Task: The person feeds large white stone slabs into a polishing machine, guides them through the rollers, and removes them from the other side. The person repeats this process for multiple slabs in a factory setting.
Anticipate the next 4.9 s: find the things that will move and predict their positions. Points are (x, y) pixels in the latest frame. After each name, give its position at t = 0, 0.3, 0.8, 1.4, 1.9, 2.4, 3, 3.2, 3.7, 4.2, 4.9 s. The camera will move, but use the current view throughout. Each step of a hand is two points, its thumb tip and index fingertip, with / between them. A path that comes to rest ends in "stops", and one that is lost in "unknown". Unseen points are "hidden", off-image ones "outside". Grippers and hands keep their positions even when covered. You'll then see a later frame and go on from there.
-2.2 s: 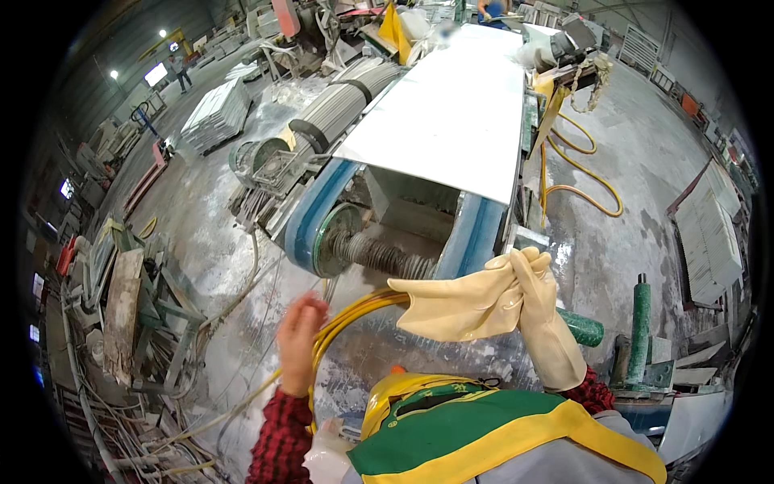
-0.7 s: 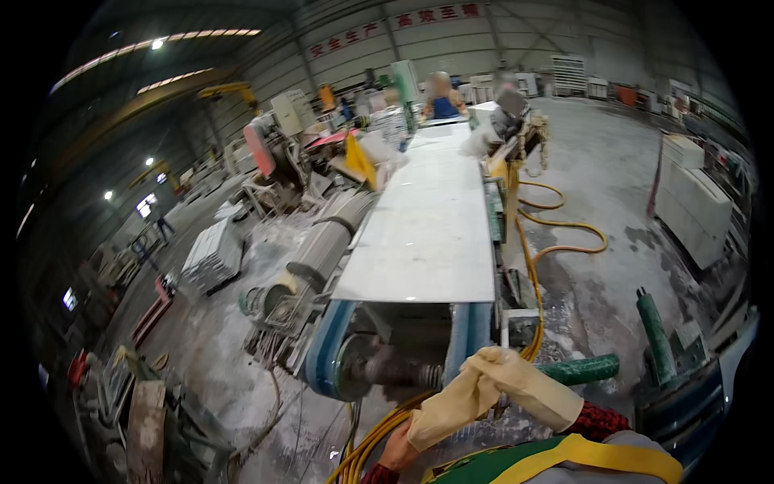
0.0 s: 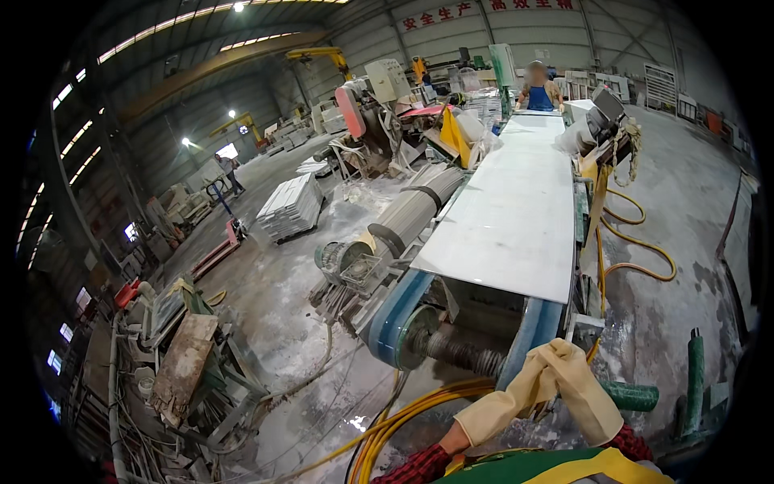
left hand: (525, 373)/(540, 370) (542, 358)/(548, 353) (538, 333)/(540, 323) (502, 278)/(496, 268) (469, 325)/(479, 309) (462, 310)/(468, 297) (446, 307)/(451, 296) (430, 293)/(432, 272) (461, 339)/(453, 322) (408, 310)/(414, 296) (447, 301)/(445, 298)
right hand: (541, 351)/(539, 356) (540, 348)/(530, 349) (561, 357)/(579, 334) (494, 387)/(516, 389) (447, 408)/(469, 413) (455, 425)/(467, 423) (419, 438)/(436, 435) (449, 437)/(455, 435) (426, 417)/(437, 419) (461, 434)/(464, 431) (441, 417)/(453, 416)

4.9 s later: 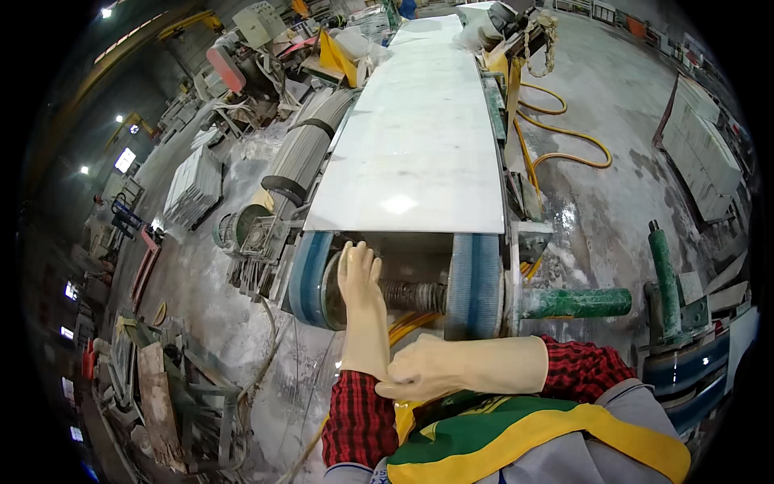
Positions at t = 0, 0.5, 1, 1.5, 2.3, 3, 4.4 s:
white rectangular stone slab: (409, 195) (409, 195) (414, 196) (404, 253) (462, 289) (673, 335) (712, 373)
left hand: (354, 250)/(354, 242) (279, 316)/(288, 327) (274, 315)/(277, 324) (338, 264)/(338, 248) (342, 229)/(336, 236) (618, 273)/(611, 290) (654, 351)/(641, 350)
right hand: (395, 392)/(408, 385) (380, 268)/(376, 280) (403, 226)/(406, 227) (396, 310)/(390, 307) (405, 324)/(404, 321) (668, 378)/(666, 373) (636, 439)/(627, 438)

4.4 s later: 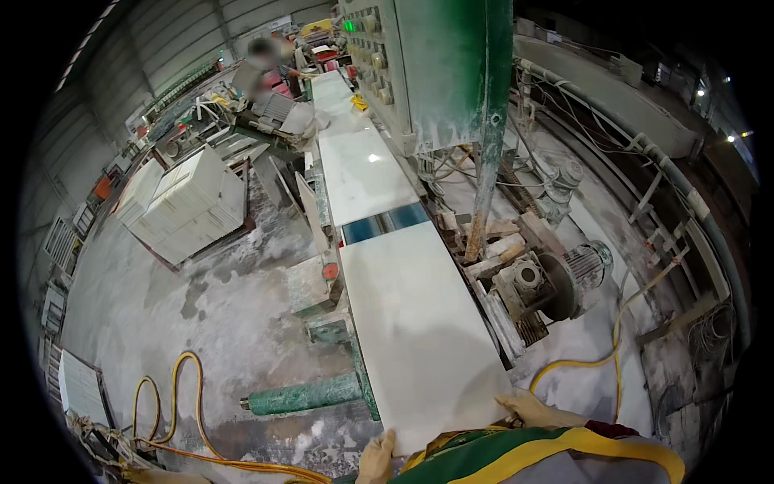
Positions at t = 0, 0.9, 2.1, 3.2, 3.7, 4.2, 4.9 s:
white rectangular stone slab: (417, 329) (408, 292) (402, 307) stops
left hand: (394, 432)/(395, 444) (393, 398)/(401, 416) (373, 442)/(391, 449) outside outside outside unknown
right hand: (498, 397)/(494, 396) (479, 369)/(473, 376) (453, 395)/(461, 414) (455, 483)/(467, 477) outside outside outside

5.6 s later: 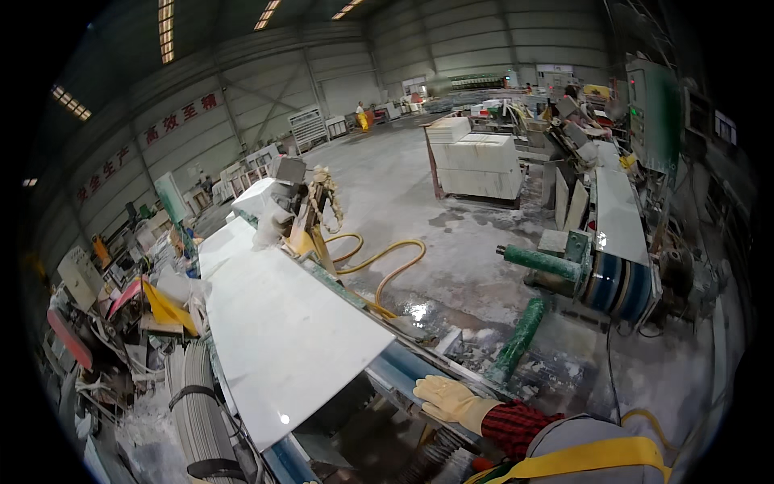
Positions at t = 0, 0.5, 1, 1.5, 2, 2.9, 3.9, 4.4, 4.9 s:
left hand: outside/(312, 481) outside/(317, 483) outside/(318, 479) outside outside outside outside outside unknown
right hand: (426, 405)/(419, 392) (436, 412)/(427, 401) (436, 411)/(429, 401) (428, 408)/(422, 394) (431, 408)/(424, 394) (434, 410)/(427, 395) (437, 410)/(431, 398) stops

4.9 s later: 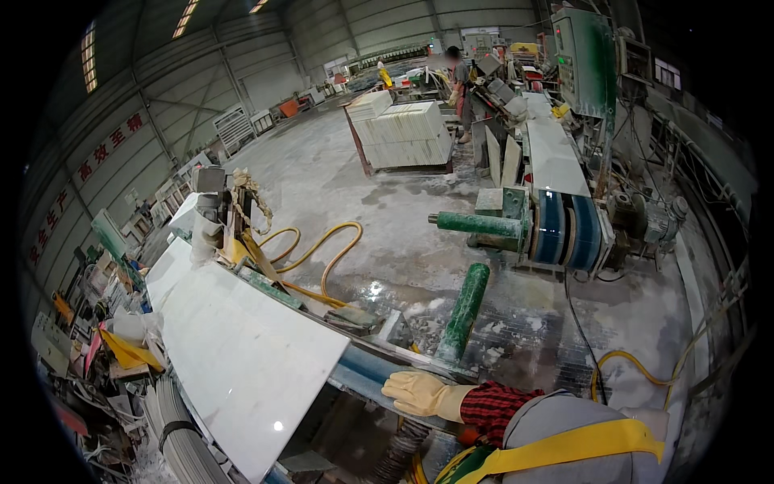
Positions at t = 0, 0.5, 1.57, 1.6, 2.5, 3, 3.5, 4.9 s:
right hand: (398, 404)/(387, 392) (400, 404)/(389, 392) (388, 394)/(375, 380) (388, 395)/(375, 381) (389, 396)/(376, 383) (395, 395)/(382, 381) (397, 395)/(385, 382) (400, 397)/(389, 385)

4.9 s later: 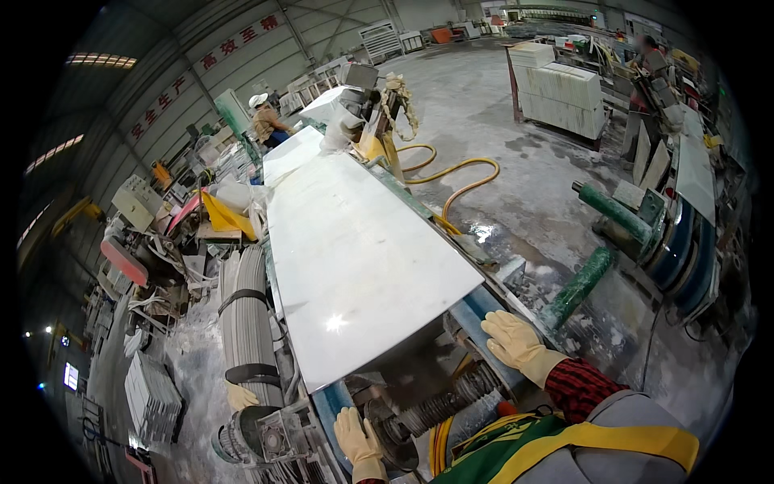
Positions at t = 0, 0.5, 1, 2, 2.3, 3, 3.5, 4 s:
left hand: (366, 421)/(354, 411) (368, 423)/(355, 413) (369, 425)/(356, 414) (371, 428)/(358, 419) (372, 429)/(359, 420) (374, 432)/(361, 423) (347, 414)/(336, 407) (358, 412)/(344, 403)

